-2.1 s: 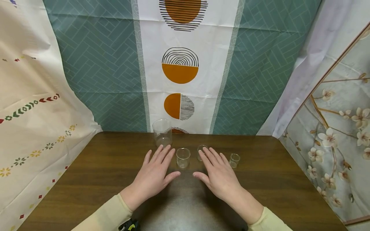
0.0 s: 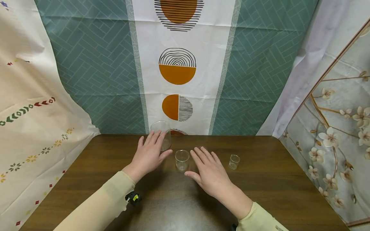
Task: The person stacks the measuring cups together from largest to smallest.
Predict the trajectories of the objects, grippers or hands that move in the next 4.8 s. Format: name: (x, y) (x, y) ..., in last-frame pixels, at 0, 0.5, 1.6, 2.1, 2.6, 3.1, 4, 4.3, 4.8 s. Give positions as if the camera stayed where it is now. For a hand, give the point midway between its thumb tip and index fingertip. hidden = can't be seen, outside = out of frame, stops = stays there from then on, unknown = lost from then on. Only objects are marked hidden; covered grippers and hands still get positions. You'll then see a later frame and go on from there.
large clear measuring cup: (161, 133) (161, 134) (162, 140) (163, 146) (165, 152) (165, 155) (167, 159) (166, 159) (166, 163)
left hand: (166, 142) (166, 142) (166, 148) (169, 155) (174, 163) (174, 166) (160, 152) stops

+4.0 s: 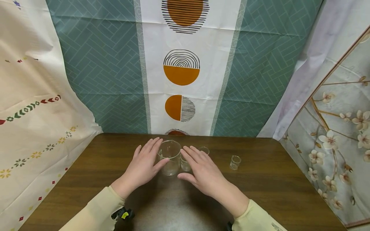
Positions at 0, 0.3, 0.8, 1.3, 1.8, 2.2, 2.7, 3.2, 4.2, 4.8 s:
large clear measuring cup: (170, 158) (170, 158) (169, 161) (170, 170) (179, 174) (186, 176) (190, 175) stops
left hand: (163, 151) (163, 150) (163, 153) (166, 160) (176, 165) (183, 168) (188, 167) stops
right hand: (178, 164) (174, 165) (174, 169) (177, 176) (187, 176) (193, 175) (199, 174) stops

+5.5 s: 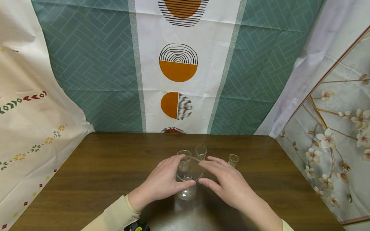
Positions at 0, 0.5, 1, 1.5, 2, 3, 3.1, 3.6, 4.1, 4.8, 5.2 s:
large clear measuring cup: (188, 177) (188, 177) (188, 177) (188, 177) (188, 177) (187, 178) (186, 178) (180, 178) stops
left hand: (188, 170) (188, 170) (188, 171) (188, 171) (188, 171) (186, 171) (185, 171) (179, 170) stops
right hand: (198, 174) (200, 162) (194, 151) (189, 146) (188, 146) (187, 153) (186, 153) (186, 154) (183, 156) stops

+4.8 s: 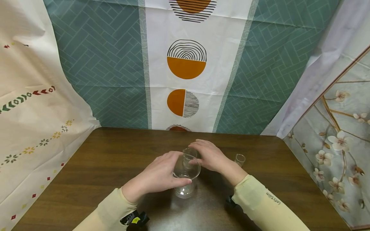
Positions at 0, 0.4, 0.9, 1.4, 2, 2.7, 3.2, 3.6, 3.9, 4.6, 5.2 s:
large clear measuring cup: (186, 176) (186, 176) (186, 176) (190, 177) (193, 175) (199, 174) (201, 173) (203, 175) (203, 176) (201, 175) (200, 176)
medium clear measuring cup: (189, 158) (189, 158) (192, 156) (204, 150) (213, 148) (220, 145) (222, 144) (223, 144) (223, 144) (220, 146) (212, 151)
left hand: (185, 168) (185, 169) (186, 169) (189, 170) (192, 166) (198, 165) (200, 165) (201, 167) (203, 166) (200, 166) (199, 166)
right hand: (188, 155) (187, 156) (188, 153) (201, 149) (210, 148) (218, 144) (220, 143) (221, 143) (221, 143) (217, 145) (209, 149)

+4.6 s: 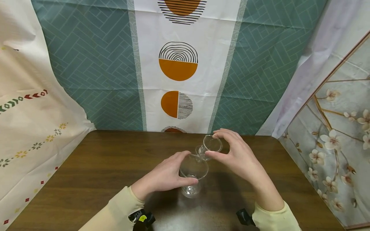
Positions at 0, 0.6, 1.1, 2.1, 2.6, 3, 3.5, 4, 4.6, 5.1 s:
medium clear measuring cup: (210, 147) (203, 152) (198, 158) (197, 165) (195, 167) (195, 168) (194, 169) (194, 169) (191, 171) (191, 172)
right hand: (208, 146) (200, 150) (194, 155) (193, 163) (193, 166) (193, 167) stops

